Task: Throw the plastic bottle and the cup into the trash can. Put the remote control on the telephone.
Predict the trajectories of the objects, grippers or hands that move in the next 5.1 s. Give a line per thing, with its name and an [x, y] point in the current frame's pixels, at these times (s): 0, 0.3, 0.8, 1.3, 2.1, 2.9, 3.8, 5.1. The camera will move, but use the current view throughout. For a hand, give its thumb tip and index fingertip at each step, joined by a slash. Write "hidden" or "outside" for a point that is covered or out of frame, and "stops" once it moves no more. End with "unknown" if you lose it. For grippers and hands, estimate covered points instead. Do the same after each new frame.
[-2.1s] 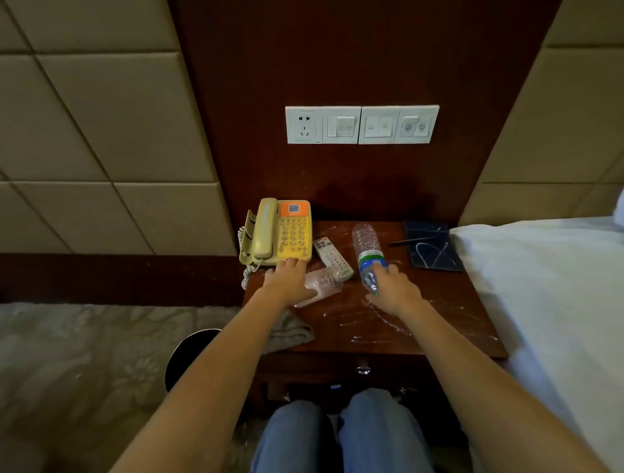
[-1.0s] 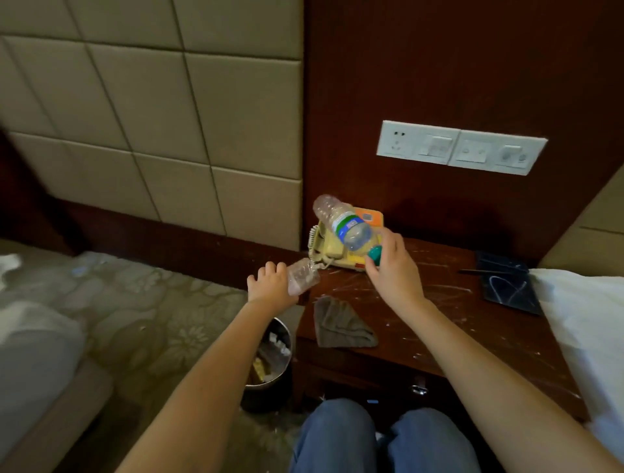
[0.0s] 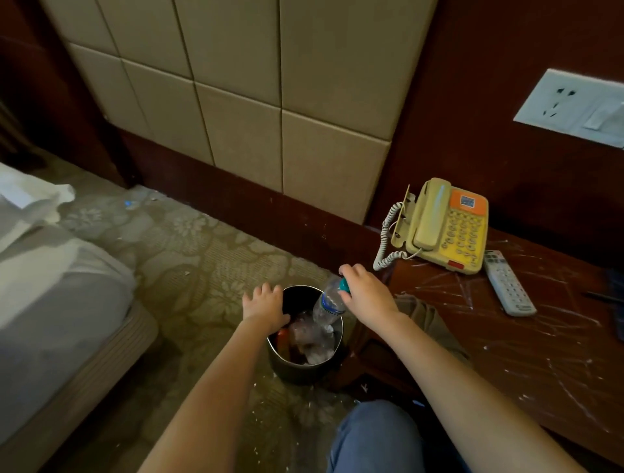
clear plastic bottle with green cap: [331, 301] [310, 308] [322, 347] stops
white remote control: [509, 284] [509, 284] [509, 284] [509, 284] [509, 284] [509, 284] [509, 284] [521, 262]
dark blue notepad holder: [617, 304] [617, 304] [617, 304] [617, 304] [622, 316] [611, 319] [494, 232] [457, 232]
left hand: [290, 314]/[278, 286] [278, 313]/[265, 284] [313, 290]/[297, 266] [457, 297]/[440, 262] [613, 315]/[603, 284] [612, 314]/[600, 308] [477, 225]/[470, 224] [459, 219]/[448, 217]
right hand: [339, 287]/[339, 269] [321, 292]/[316, 272] [351, 302]/[348, 274] [502, 326]/[503, 308] outside outside [542, 251]/[537, 244] [507, 283]/[535, 254]

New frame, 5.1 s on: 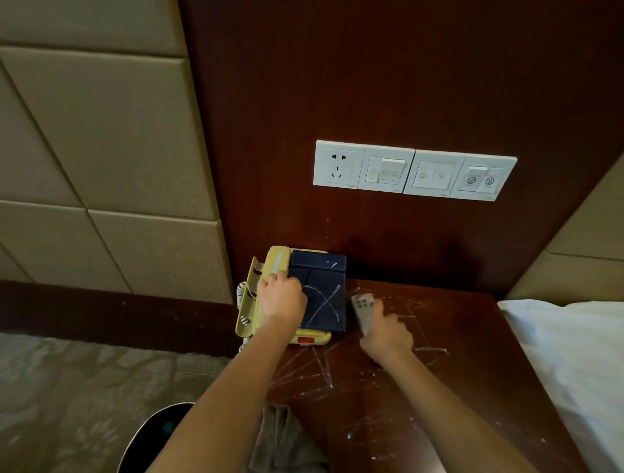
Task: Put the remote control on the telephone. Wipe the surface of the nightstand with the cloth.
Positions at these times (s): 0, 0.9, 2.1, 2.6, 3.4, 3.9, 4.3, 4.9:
white remote control: [366, 314] [305, 285] [309, 293] stops
gray-brown cloth: [284, 442] [284, 442] [281, 447] outside outside outside outside [356, 464]
left hand: [298, 287]/[291, 287] [293, 282]/[283, 281] outside/[286, 445] outside/[290, 470] [382, 457]/[388, 469] [301, 435]/[308, 443] [267, 435]/[276, 436] outside/[340, 426]
right hand: [362, 339]/[378, 300] [300, 294]/[318, 278] outside outside outside outside [418, 461]/[416, 446] outside/[350, 437]

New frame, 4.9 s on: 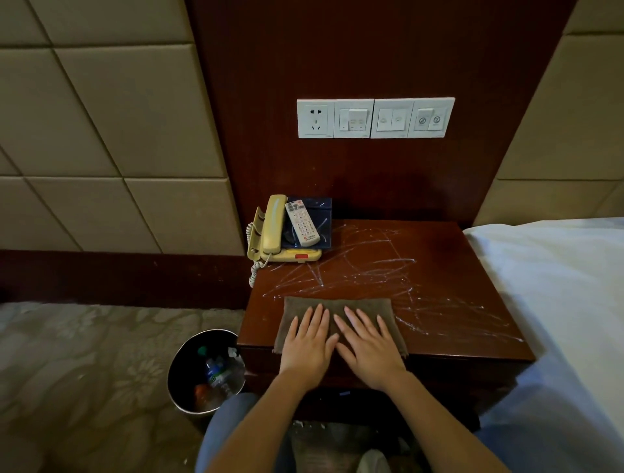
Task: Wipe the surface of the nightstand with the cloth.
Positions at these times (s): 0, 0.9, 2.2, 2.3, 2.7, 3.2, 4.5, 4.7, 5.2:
gray-brown cloth: [338, 323] [426, 329] [311, 325] [335, 327] [458, 338] [465, 318] [460, 302] [453, 286] [453, 298]
left hand: [336, 336]/[328, 304] [422, 346]/[417, 316] [306, 336]/[298, 309] [332, 339]/[323, 311] [460, 351]/[451, 320] [472, 327]/[467, 302] [463, 303]/[455, 281] [457, 287]/[451, 267] [455, 298]/[447, 277]
right hand: [338, 342]/[335, 309] [427, 343]/[431, 318] [311, 338]/[311, 314] [336, 340]/[335, 315] [469, 349]/[467, 327] [481, 327]/[486, 305] [467, 303]/[472, 284] [462, 288]/[467, 271] [458, 298]/[462, 280]

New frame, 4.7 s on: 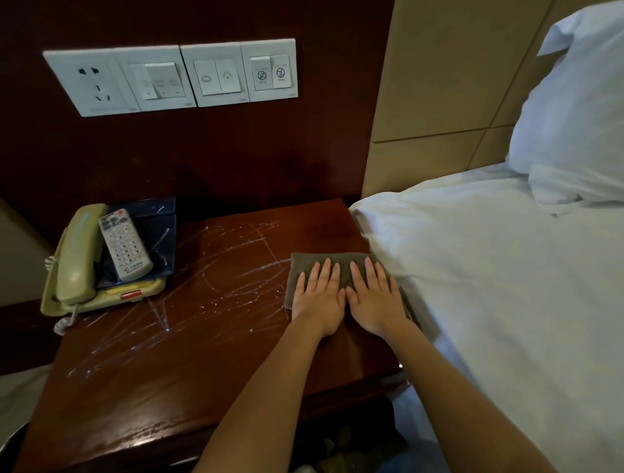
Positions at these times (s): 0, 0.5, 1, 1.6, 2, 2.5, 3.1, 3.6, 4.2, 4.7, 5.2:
gray-brown cloth: [343, 279] [343, 296] [342, 351] [330, 275] [323, 237] [318, 217] [319, 235] [330, 307] [332, 349] [322, 324] [306, 266]
left hand: [342, 285]/[335, 260] [339, 301]/[330, 274] [338, 360]/[326, 323] [327, 279]/[319, 255] [322, 240]/[315, 221] [318, 218]/[312, 202] [318, 238]/[310, 219] [325, 315]/[314, 286] [329, 358]/[316, 322] [319, 346]/[311, 297] [301, 270]/[295, 247]
right hand: [348, 284]/[353, 260] [344, 300]/[347, 274] [348, 370]/[346, 320] [331, 275]/[334, 252] [327, 237]/[329, 220] [323, 216]/[324, 201] [324, 234]/[323, 217] [331, 314]/[330, 282] [337, 365]/[333, 317] [323, 330]/[322, 291] [306, 266]/[307, 244]

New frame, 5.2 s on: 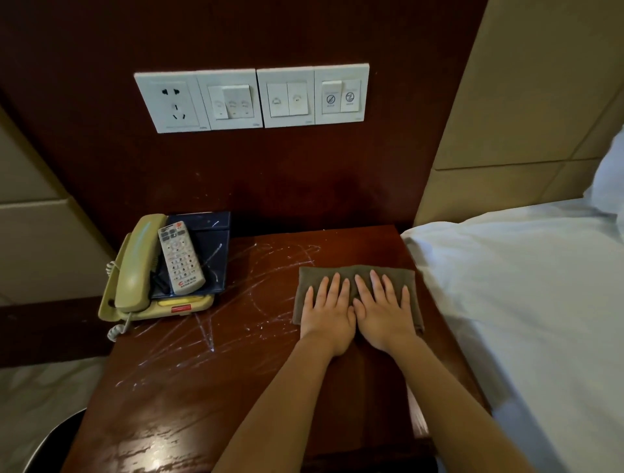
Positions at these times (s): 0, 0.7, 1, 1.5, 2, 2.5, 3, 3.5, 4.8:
gray-brown cloth: [356, 295] [344, 244] [343, 246] [335, 299] [330, 389] [324, 408] [315, 345] [308, 277] [293, 292]
left hand: [351, 300]/[345, 274] [339, 244]/[336, 226] [339, 246]/[334, 229] [329, 305]/[322, 277] [323, 400]/[313, 356] [317, 411]/[302, 365] [306, 342]/[295, 310] [298, 275]/[289, 253] [283, 289]/[275, 267]
right hand: [356, 296]/[358, 272] [344, 242]/[347, 226] [344, 245]/[347, 229] [336, 302]/[338, 277] [328, 402]/[332, 355] [325, 409]/[328, 369] [310, 350]/[316, 314] [304, 279]/[307, 258] [290, 292]/[295, 269]

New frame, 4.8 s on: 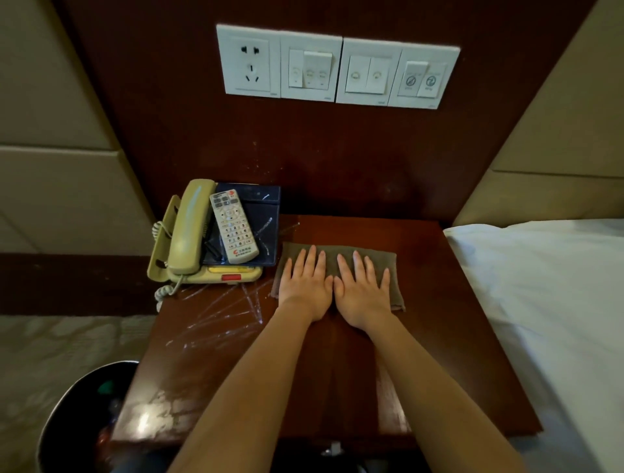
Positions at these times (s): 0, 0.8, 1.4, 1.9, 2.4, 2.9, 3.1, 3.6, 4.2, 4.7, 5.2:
gray-brown cloth: [337, 275] [329, 395] [327, 332] [325, 242] [323, 233] [329, 280] [329, 318] [326, 402] [302, 362] [296, 318] [210, 333]
left hand: [330, 272]/[320, 248] [319, 397]/[306, 350] [318, 330]/[304, 296] [314, 239]/[302, 220] [311, 227]/[297, 209] [319, 276]/[306, 250] [320, 316]/[307, 283] [316, 400]/[300, 353] [286, 358]/[276, 319] [284, 318]/[275, 286] [196, 337]/[190, 300]
right hand: [335, 275]/[340, 252] [326, 399]/[332, 356] [325, 333]/[327, 301] [321, 241]/[323, 223] [318, 228]/[320, 213] [327, 282]/[330, 259] [327, 321]/[331, 292] [319, 408]/[332, 363] [293, 360]/[304, 324] [290, 320]/[294, 289] [200, 338]/[213, 302]

